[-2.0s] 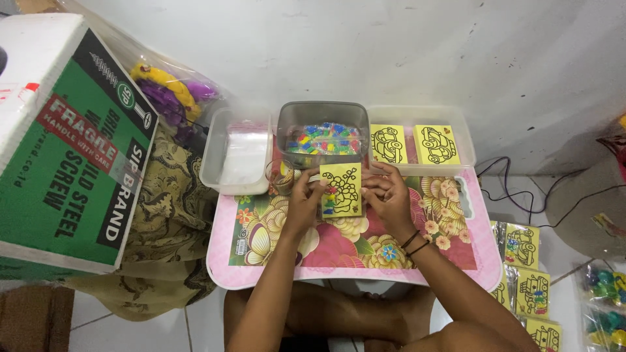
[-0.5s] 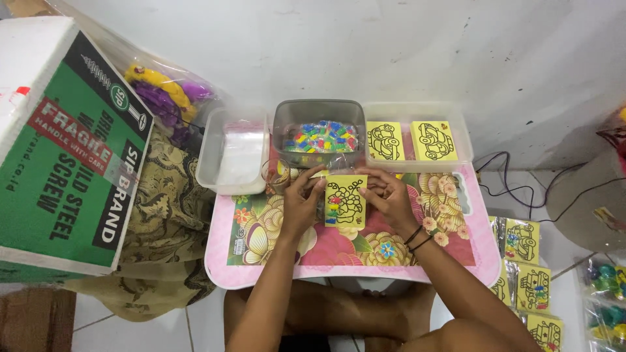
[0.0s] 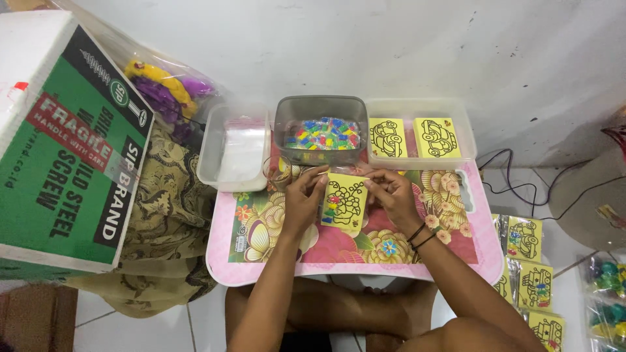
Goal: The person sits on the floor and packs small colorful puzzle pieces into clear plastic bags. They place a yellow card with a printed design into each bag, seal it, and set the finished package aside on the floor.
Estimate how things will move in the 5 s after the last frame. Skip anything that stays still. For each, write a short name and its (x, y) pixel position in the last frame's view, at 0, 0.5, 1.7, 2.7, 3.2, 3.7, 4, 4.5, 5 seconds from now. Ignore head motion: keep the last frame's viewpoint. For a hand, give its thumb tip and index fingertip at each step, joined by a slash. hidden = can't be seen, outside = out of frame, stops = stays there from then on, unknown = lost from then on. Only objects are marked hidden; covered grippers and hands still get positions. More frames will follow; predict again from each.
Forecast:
bagged yellow cartoon card with colorful pieces: (344, 202) (348, 205) (348, 200) (486, 105) (618, 155) (571, 258) (559, 289) outside (542, 330)
left hand: (327, 179)/(332, 165) (321, 175)/(328, 178) (325, 176)/(330, 189) (329, 179)/(332, 193) (333, 182)/(332, 199) (335, 181)/(336, 192) (336, 181)/(335, 192) stops
right hand: (365, 179)/(363, 174) (369, 176)/(368, 179) (365, 183)/(365, 183) (513, 95)/(512, 88) outside (600, 252)/(596, 254) (587, 285)/(581, 289) outside (567, 324)/(562, 324)

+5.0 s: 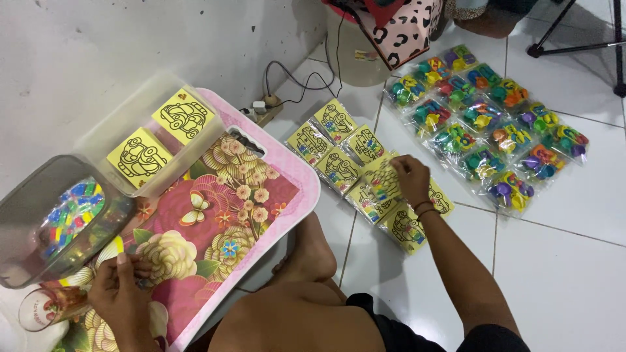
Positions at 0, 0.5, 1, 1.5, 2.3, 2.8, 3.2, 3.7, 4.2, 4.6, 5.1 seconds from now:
bagged yellow cartoon card with colorful pieces: (383, 179) (367, 195) (366, 188) (371, 198) (371, 198) hidden hidden hidden hidden hidden hidden
clear plastic bag: hidden hidden hidden hidden hidden hidden hidden hidden hidden (4, 296) outside
left hand: (120, 256)/(135, 261) (122, 254)/(139, 260) (124, 254)/(142, 261) (124, 254)/(142, 261) (126, 255)/(145, 264) (128, 256)/(145, 256) (93, 286)/(123, 279) outside (26, 305)/(24, 301) (13, 309)/(3, 306) outside
right hand: (392, 160)/(391, 162) (357, 191)/(367, 173) (352, 206)/(351, 182) (376, 169)/(381, 152) (367, 136)/(380, 110) (177, 225)/(182, 217) (142, 230)/(156, 225) (140, 233)/(162, 227) (147, 232)/(172, 223) (145, 233)/(169, 224) (144, 232)/(167, 226)

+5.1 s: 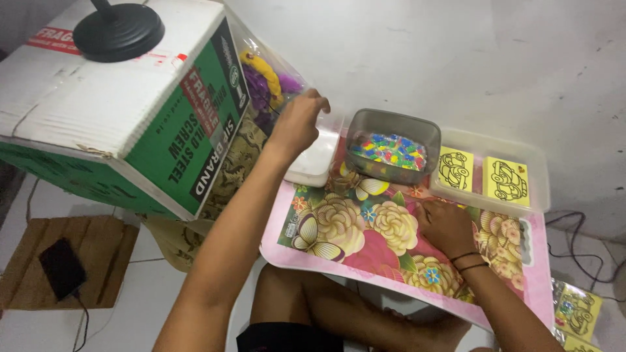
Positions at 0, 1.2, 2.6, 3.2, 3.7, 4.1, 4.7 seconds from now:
clear plastic bag: (321, 132) (411, 209) (420, 212) (422, 217) stops
left hand: (307, 120)/(327, 113) (397, 205)/(394, 180) (400, 203)/(396, 205) (404, 211)/(400, 213) (404, 211)/(400, 211) (395, 203)/(395, 208) (401, 200)/(395, 216)
right hand: (419, 206)/(427, 218) (445, 199)/(443, 198) (451, 213)/(449, 218) (446, 214)/(449, 237) (445, 213)/(435, 230) (446, 208)/(434, 226) (459, 208)/(438, 211)

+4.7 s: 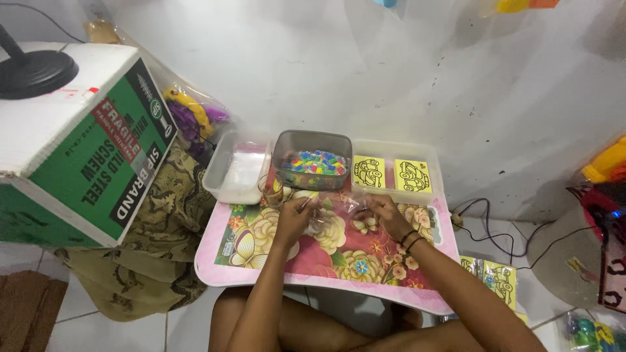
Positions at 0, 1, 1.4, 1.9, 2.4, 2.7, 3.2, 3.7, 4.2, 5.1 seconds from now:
clear plastic bag: (338, 211) (341, 205) (344, 207) (331, 208) (333, 208) (333, 208) (332, 205) (333, 206) (331, 207) (326, 206)
yellow card with car drawing: (369, 172) (369, 172) (369, 172) (369, 172) (369, 172) (369, 172) (368, 170) (370, 167) (385, 174) (375, 200)
left hand: (319, 198)/(317, 213) (315, 195)/(320, 204) (314, 195)/(318, 205) (311, 192)/(316, 205) (311, 193)/(316, 206) (311, 193)/(318, 205) (310, 193)/(318, 205) (310, 191)/(318, 204) (308, 192)/(316, 205) (304, 189)/(313, 199)
right hand: (362, 194)/(349, 201) (363, 199)/(365, 218) (382, 195)/(382, 217) (332, 150)/(329, 142) (331, 173)/(324, 161) (331, 157)/(321, 150) (372, 182)/(367, 158) (378, 158)/(375, 147) (405, 182)/(414, 169) (396, 201)/(403, 192)

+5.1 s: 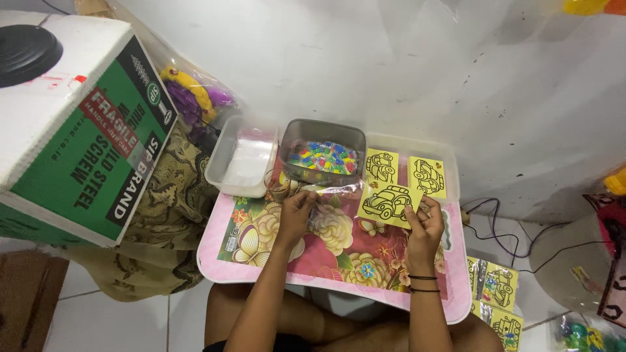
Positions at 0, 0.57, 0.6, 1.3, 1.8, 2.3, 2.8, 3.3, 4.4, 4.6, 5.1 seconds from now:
yellow card with car drawing: (389, 204) (365, 209) (363, 209) (349, 209) (352, 209) (331, 216) (327, 213) (321, 209) (319, 199) (323, 204) (331, 209)
small packet of colorful pieces: hidden hidden hidden hidden hidden hidden hidden hidden (307, 149) (323, 150) (388, 172)
left hand: (316, 190)/(324, 200) (326, 198)/(329, 204) (327, 199)/(329, 205) (330, 203)/(327, 202) (330, 209)/(326, 201) (334, 214)/(329, 206) (332, 209)/(328, 202) (333, 207)/(326, 204) stops
right hand: (412, 208)/(420, 198) (382, 207)/(391, 193) (381, 207)/(390, 193) (362, 215)/(374, 198) (380, 212)/(380, 208) (358, 225)/(355, 213) (383, 214)/(381, 214) (328, 162)/(324, 162) (308, 149)/(305, 147) (324, 150)/(321, 145) (395, 172)/(398, 173)

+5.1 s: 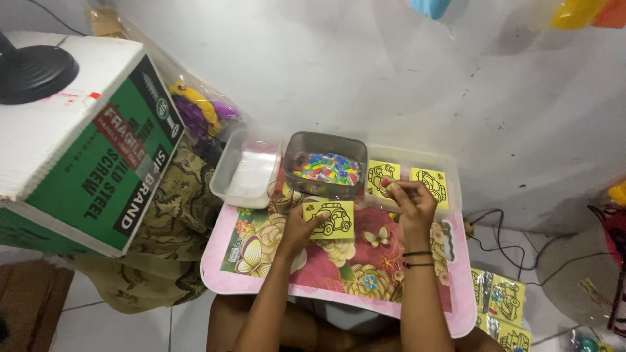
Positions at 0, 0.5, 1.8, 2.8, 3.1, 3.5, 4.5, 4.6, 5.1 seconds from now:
clear plastic bag: (335, 220) (331, 215) (338, 224) (346, 232) (350, 233) (347, 235) (350, 240) stops
yellow card with car drawing: (329, 220) (323, 217) (332, 224) (339, 231) (343, 232) (340, 234) (342, 239) stops
small packet of colorful pieces: (386, 184) (381, 212) (372, 221) (349, 229) (347, 225) stops
left hand: (335, 214)/(325, 213) (327, 210)/(317, 208) (336, 219)/(326, 217) (343, 231)/(339, 221) (342, 229)/(339, 223) (343, 224)/(339, 227) (346, 231)/(341, 232) stops
right hand: (393, 183)/(396, 184) (389, 212)/(388, 206) (381, 213)/(373, 217) (354, 230)/(360, 207) (360, 223)/(361, 226) (355, 225)/(355, 222) (353, 225)/(355, 223) (352, 226)/(355, 224) (359, 222)/(361, 223)

